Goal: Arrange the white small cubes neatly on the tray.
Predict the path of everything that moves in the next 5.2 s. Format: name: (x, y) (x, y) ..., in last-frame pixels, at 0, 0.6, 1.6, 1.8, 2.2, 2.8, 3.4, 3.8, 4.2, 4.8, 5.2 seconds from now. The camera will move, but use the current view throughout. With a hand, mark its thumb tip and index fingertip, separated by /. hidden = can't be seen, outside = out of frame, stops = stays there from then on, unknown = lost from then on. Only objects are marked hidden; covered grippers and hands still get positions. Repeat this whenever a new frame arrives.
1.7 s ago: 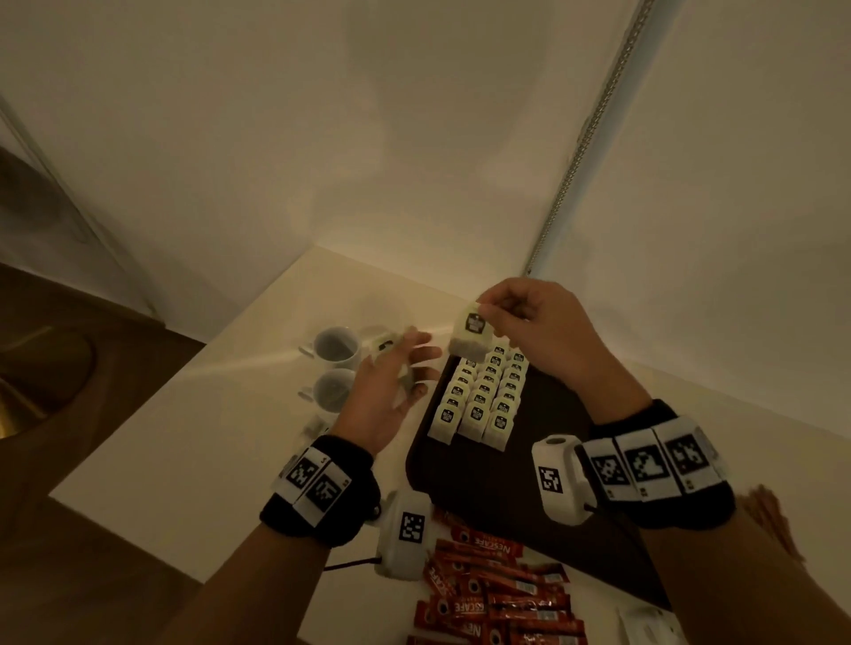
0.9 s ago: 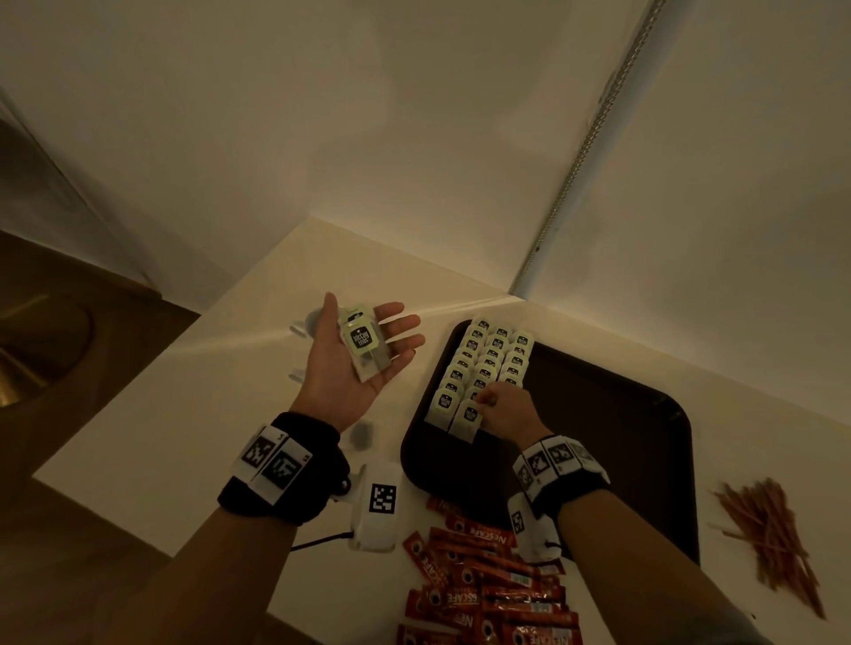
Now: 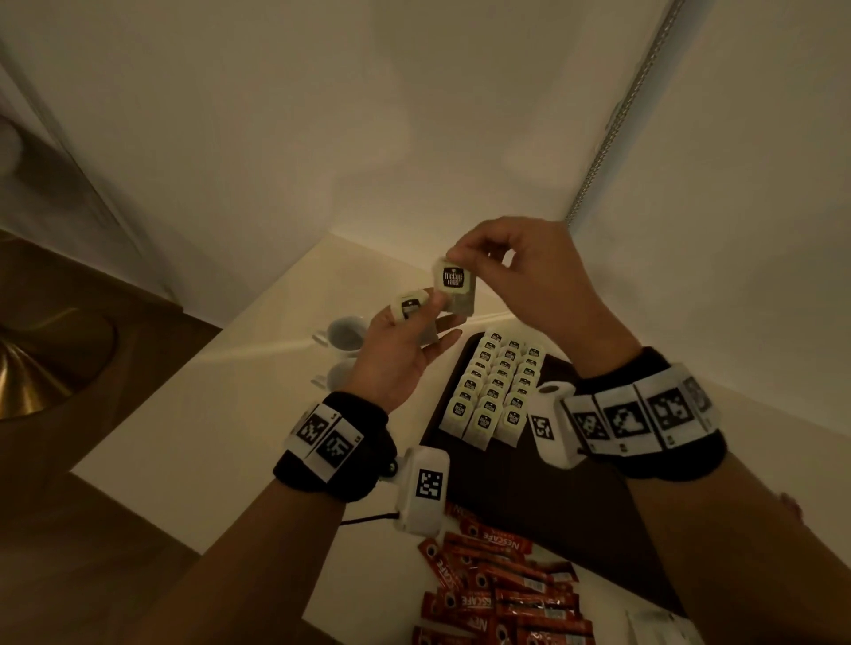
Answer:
small white tea bag packet: (453, 286) (469, 319) (469, 294) (477, 298) (521, 339) (508, 442) (505, 434) stops
small white tea bag packet: (414, 314) (420, 319) (431, 330) (434, 330) (419, 348) (410, 344) (441, 332) (460, 313) (457, 297) (478, 341) (449, 434)
left hand: (438, 294)/(445, 291) (454, 298)/(457, 306) (458, 308)/(478, 307) (471, 316)/(475, 312) (417, 300)/(451, 314) (379, 298)/(446, 308) (427, 275)/(475, 298) (464, 307)/(472, 299) (458, 318)/(476, 318) (400, 365)/(410, 358) (307, 438)/(322, 435)
right hand: (453, 246)/(451, 252) (445, 266)/(458, 275) (476, 259)/(462, 243) (480, 265)/(468, 249) (525, 315)/(519, 306) (516, 427)/(516, 424) (442, 311)/(439, 303) (457, 276)/(449, 275) (461, 257)/(456, 258) (487, 321)/(479, 317) (458, 417)/(456, 415)

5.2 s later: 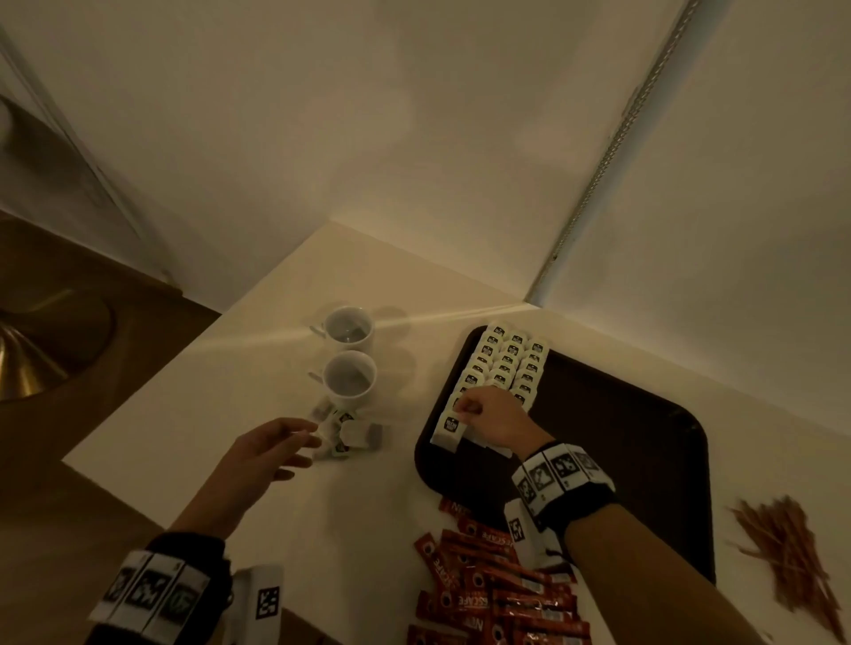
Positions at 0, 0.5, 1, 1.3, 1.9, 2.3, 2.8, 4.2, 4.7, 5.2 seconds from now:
small white tea bag packet: hidden hidden hidden hidden hidden (372, 385) (347, 386) (387, 326) (446, 316) (444, 289)
small white tea bag packet: hidden hidden hidden hidden (291, 421) (316, 411) hidden (343, 332) (386, 305) (397, 315)
left hand: (302, 433)/(317, 431) (298, 441)/(315, 439) (348, 433)/(335, 416) (332, 427)/(316, 432) (290, 415)/(285, 424) (308, 372)/(329, 384) (357, 399)/(376, 383) (368, 317)/(387, 316) (437, 296)/(448, 292) (435, 301)/(438, 301)
right hand: (459, 413)/(456, 411) (464, 410)/(460, 409) (399, 447)/(389, 435) (370, 436)/(360, 416) (363, 442)/(362, 440) (372, 394)/(376, 382) (357, 402)/(358, 383) (398, 313)/(402, 308) (446, 296)/(447, 290) (450, 241)/(459, 250)

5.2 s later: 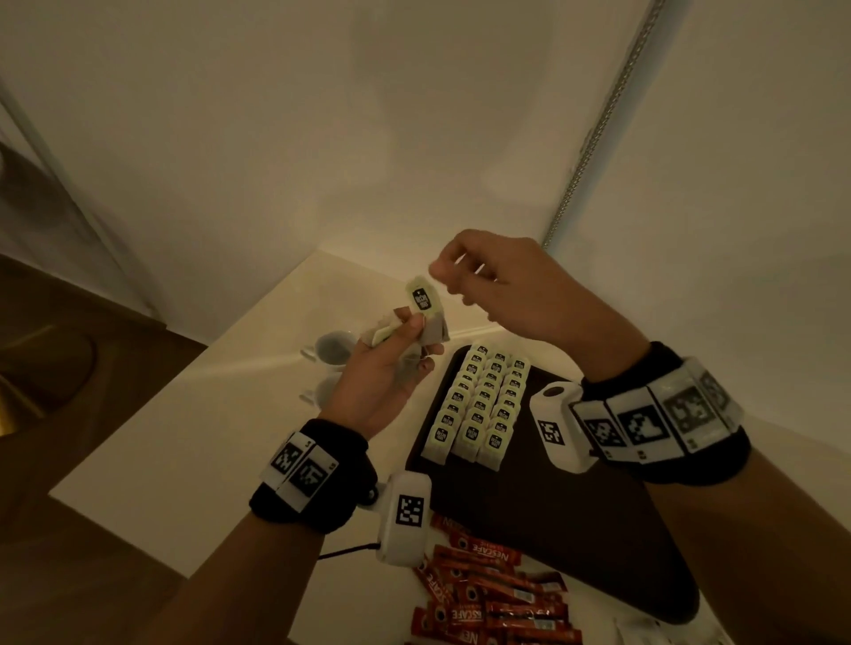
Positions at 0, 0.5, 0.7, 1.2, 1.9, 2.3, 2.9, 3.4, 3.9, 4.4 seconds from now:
small white tea bag packet: (427, 307) (431, 314) (432, 317) (431, 324) (453, 307) (482, 328) (461, 456) stops
small white tea bag packet: (386, 334) (392, 325) (386, 325) (384, 320) (416, 334) (405, 356) (388, 370) (390, 375) (425, 359) (435, 325)
left hand: (420, 320)/(422, 319) (422, 308)/(427, 304) (419, 306)/(423, 307) (415, 301)/(430, 304) (454, 322)/(457, 314) (432, 339)/(440, 341) (365, 331)/(408, 345) (364, 331)/(416, 351) (388, 316)/(445, 342) (403, 318)/(437, 323)
right hand: (431, 266)/(439, 273) (445, 311)/(425, 259) (452, 304)/(433, 256) (429, 294)/(424, 275) (453, 279)/(446, 278) (485, 305)/(485, 304) (471, 445)/(472, 442) (472, 438)/(474, 438) (417, 359)/(420, 332) (439, 308)/(431, 304)

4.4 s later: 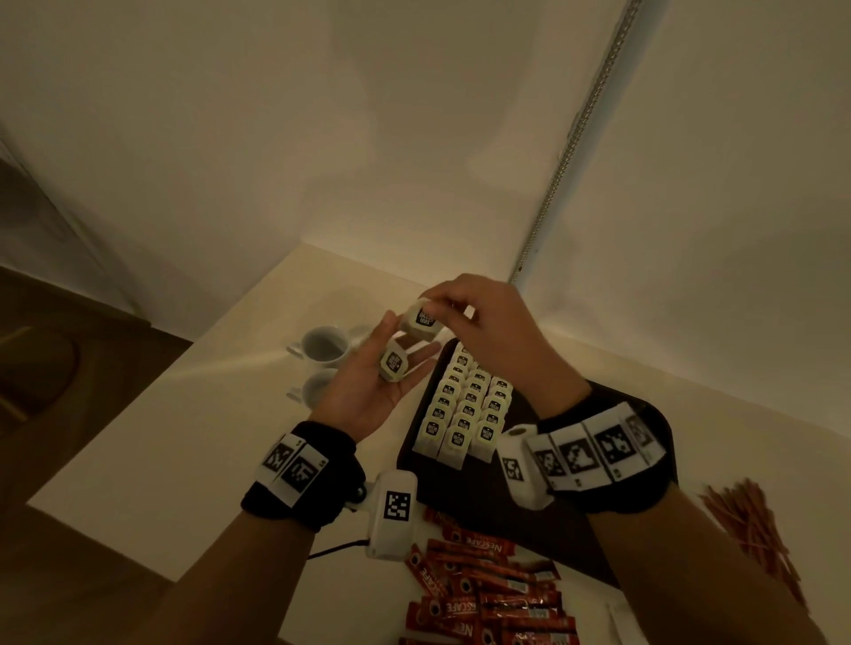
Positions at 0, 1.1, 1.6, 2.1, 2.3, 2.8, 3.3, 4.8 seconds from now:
small white tea bag packet: (420, 321) (450, 303) (484, 412) (483, 455) stops
small white tea bag packet: (392, 360) (435, 368) (370, 393) (364, 397) (370, 400) (425, 359) (439, 347) (464, 340)
left hand: (389, 313)/(425, 317) (447, 327)/(462, 319) (354, 341)/(400, 355) (340, 347)/(391, 361) (336, 348)/(394, 366) (414, 340)/(433, 343) (429, 339)/(426, 321) (454, 332)/(470, 340)
right hand: (425, 302)/(417, 297) (449, 265)/(459, 272) (492, 399)/(489, 396) (493, 445)/(494, 443) (486, 435)/(491, 430) (437, 333)/(436, 335) (427, 375)/(427, 352) (457, 297)/(449, 299)

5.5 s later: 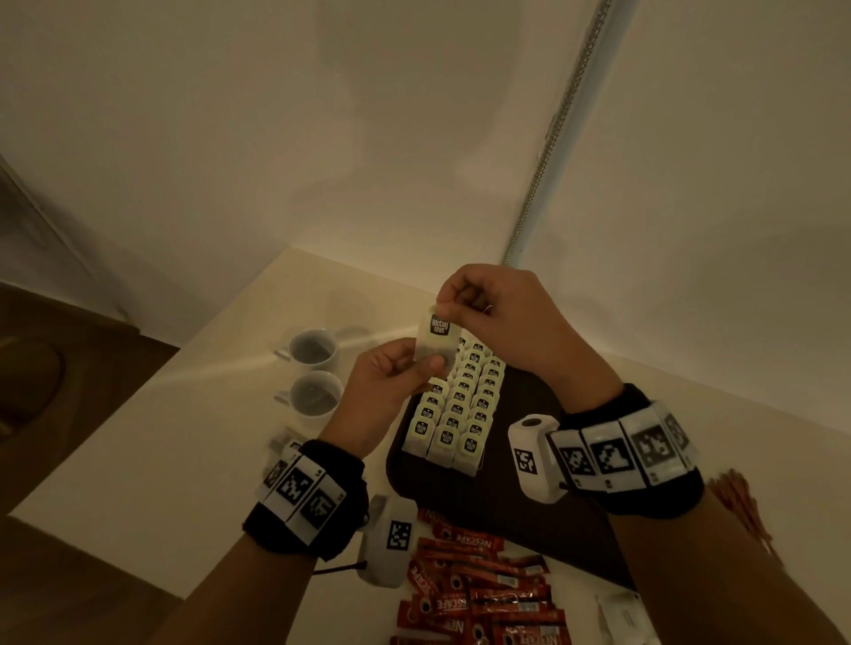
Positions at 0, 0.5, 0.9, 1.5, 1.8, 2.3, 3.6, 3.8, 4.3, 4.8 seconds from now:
small white tea bag packet: (436, 338) (413, 457) (413, 447) stops
small white tea bag packet: hidden (291, 445) (291, 445) (294, 448) (289, 468) (340, 441) (438, 345) (430, 338) (430, 347) (445, 473)
small white tea bag packet: hidden (289, 464) (289, 464) (291, 466) hidden hidden hidden (389, 347) (387, 369) (343, 377)
left hand: (441, 362)/(450, 348) (285, 433)/(294, 425) (251, 457)/(265, 449) (290, 484)/(300, 426) (291, 482)/(283, 454) (349, 464)/(343, 434) (420, 335)/(429, 336) (416, 328)/(426, 325) (427, 366)/(425, 354) (327, 337)/(364, 346)
right hand: (435, 307)/(437, 302) (425, 439)/(420, 436) (427, 430)/(423, 429) (409, 479)/(406, 476) (426, 481)/(422, 481) (397, 444)/(396, 436) (427, 300)/(426, 303) (430, 308)/(433, 318) (447, 331)/(443, 328) (453, 460)/(450, 456)

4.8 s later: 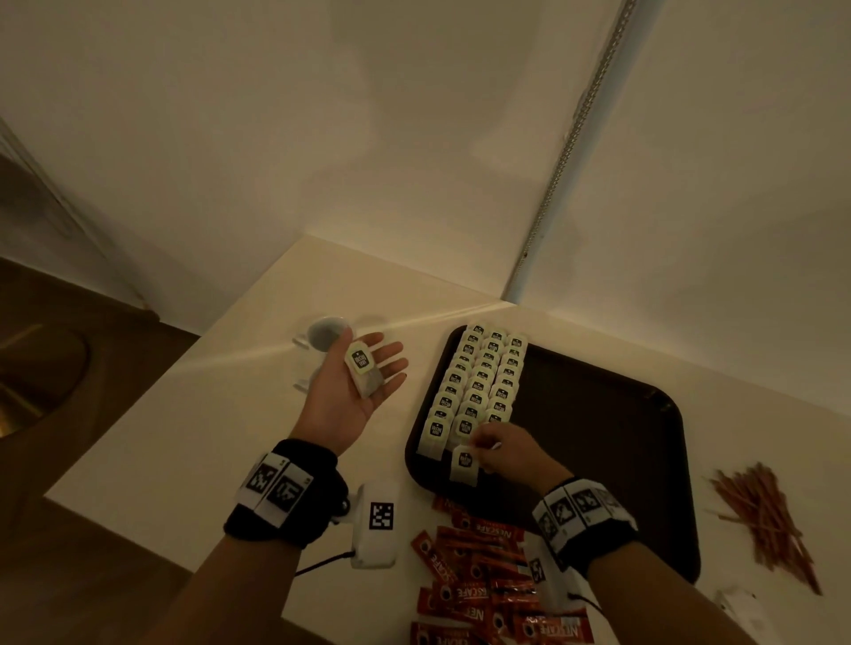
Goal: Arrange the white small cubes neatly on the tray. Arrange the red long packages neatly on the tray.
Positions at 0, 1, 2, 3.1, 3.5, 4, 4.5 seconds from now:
small white tea bag packet: (464, 464) (459, 446) stops
small white tea bag packet: (363, 367) (414, 357) (453, 326) (484, 459) stops
left hand: (346, 327)/(384, 336) (392, 308)/(443, 325) (458, 341)/(462, 328) (293, 488)/(310, 484) (298, 487)/(315, 482) (311, 496)/(327, 493) (320, 503)/(334, 500)
right hand: (472, 451)/(469, 447) (413, 337)/(414, 333) (453, 299)/(452, 299) (496, 443)/(495, 438) (491, 435)/(494, 427) (487, 631)/(484, 525) (490, 573)/(487, 529)

